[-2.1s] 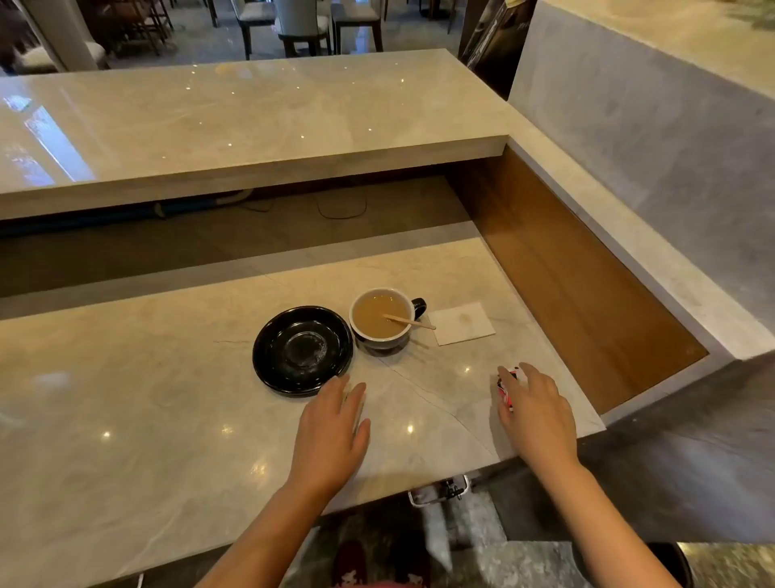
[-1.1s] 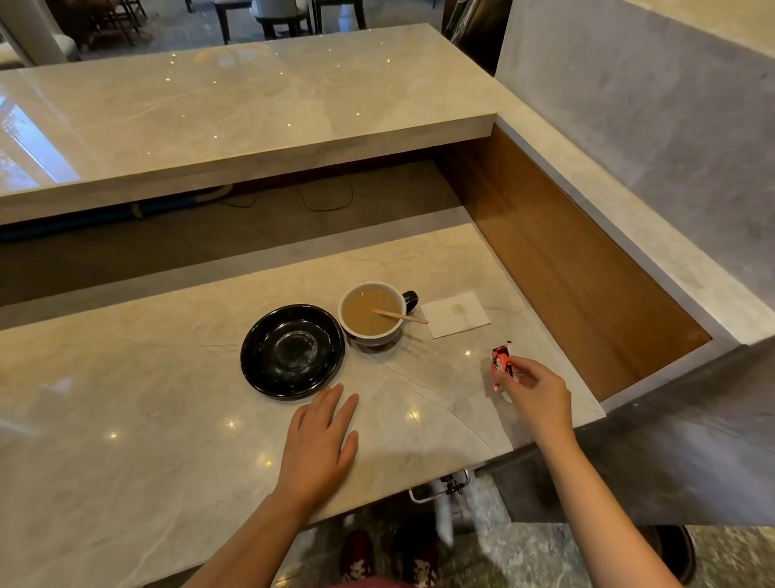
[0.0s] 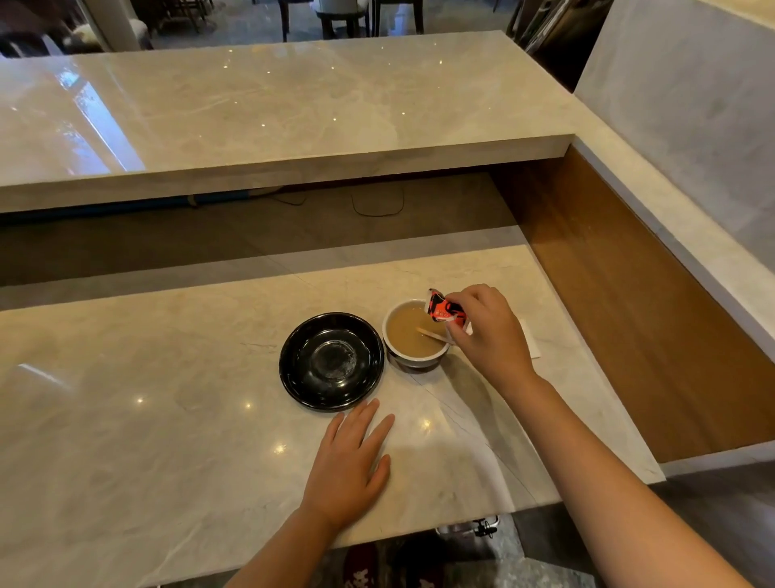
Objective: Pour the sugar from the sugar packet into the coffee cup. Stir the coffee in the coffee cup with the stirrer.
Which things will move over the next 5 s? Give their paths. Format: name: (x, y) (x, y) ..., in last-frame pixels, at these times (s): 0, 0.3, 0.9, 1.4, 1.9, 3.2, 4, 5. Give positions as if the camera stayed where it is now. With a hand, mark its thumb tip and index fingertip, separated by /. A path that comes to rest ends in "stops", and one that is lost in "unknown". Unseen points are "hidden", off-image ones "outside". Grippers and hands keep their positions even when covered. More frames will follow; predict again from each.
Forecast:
red sugar packet: (447, 310) (441, 309) (452, 302) (510, 339) (564, 404) (558, 403) stops
wooden stirrer: (436, 336) (436, 336) (436, 336) (436, 336) (436, 336) (436, 336) (436, 315) (438, 318)
right hand: (450, 321)/(451, 297) (447, 322)/(446, 299) (447, 312)/(454, 295) (507, 357)/(519, 343) (554, 408)/(571, 397) (463, 359)/(467, 340) (454, 306)/(443, 306) (459, 308)/(445, 309)

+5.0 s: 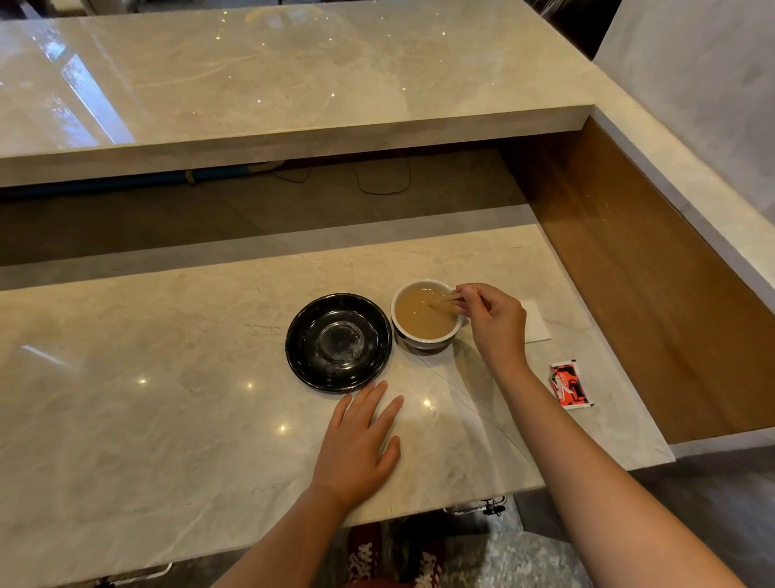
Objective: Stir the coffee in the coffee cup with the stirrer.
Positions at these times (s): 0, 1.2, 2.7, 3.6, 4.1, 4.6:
wooden stirrer: (448, 299) (466, 304) (464, 318) (464, 317) (475, 324) (518, 312)
right hand: (470, 288)/(456, 290) (485, 298)/(470, 299) (478, 301)/(462, 308) (480, 305)/(465, 309) (515, 314)/(500, 314) (579, 308)/(562, 305)

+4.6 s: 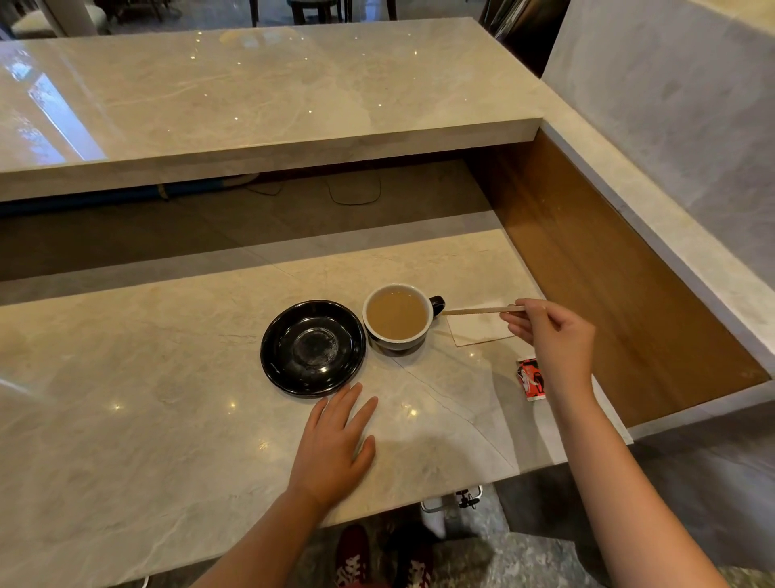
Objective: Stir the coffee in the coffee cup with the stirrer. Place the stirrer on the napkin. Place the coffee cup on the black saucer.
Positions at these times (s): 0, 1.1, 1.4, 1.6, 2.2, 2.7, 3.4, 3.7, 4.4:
wooden stirrer: (482, 310) (474, 340) stops
black and white coffee cup: (398, 318) (398, 318) (398, 318) (398, 318) (398, 318) (391, 320) (335, 307) (305, 323) (301, 334)
left hand: (372, 434)/(372, 396) (371, 433)/(372, 396) (371, 433)/(372, 396) (371, 433)/(371, 396) (372, 433)/(373, 395) (367, 441)/(369, 396) (367, 441)/(369, 396) (360, 448)/(363, 403) (360, 447)/(362, 402)
right hand: (534, 303)/(518, 300) (489, 391)/(485, 376) (488, 393)/(486, 378) (487, 385)/(483, 374) (393, 356)/(376, 283) (397, 357)/(372, 287) (329, 346)/(319, 274) (302, 360)/(290, 290) (300, 371)/(287, 302)

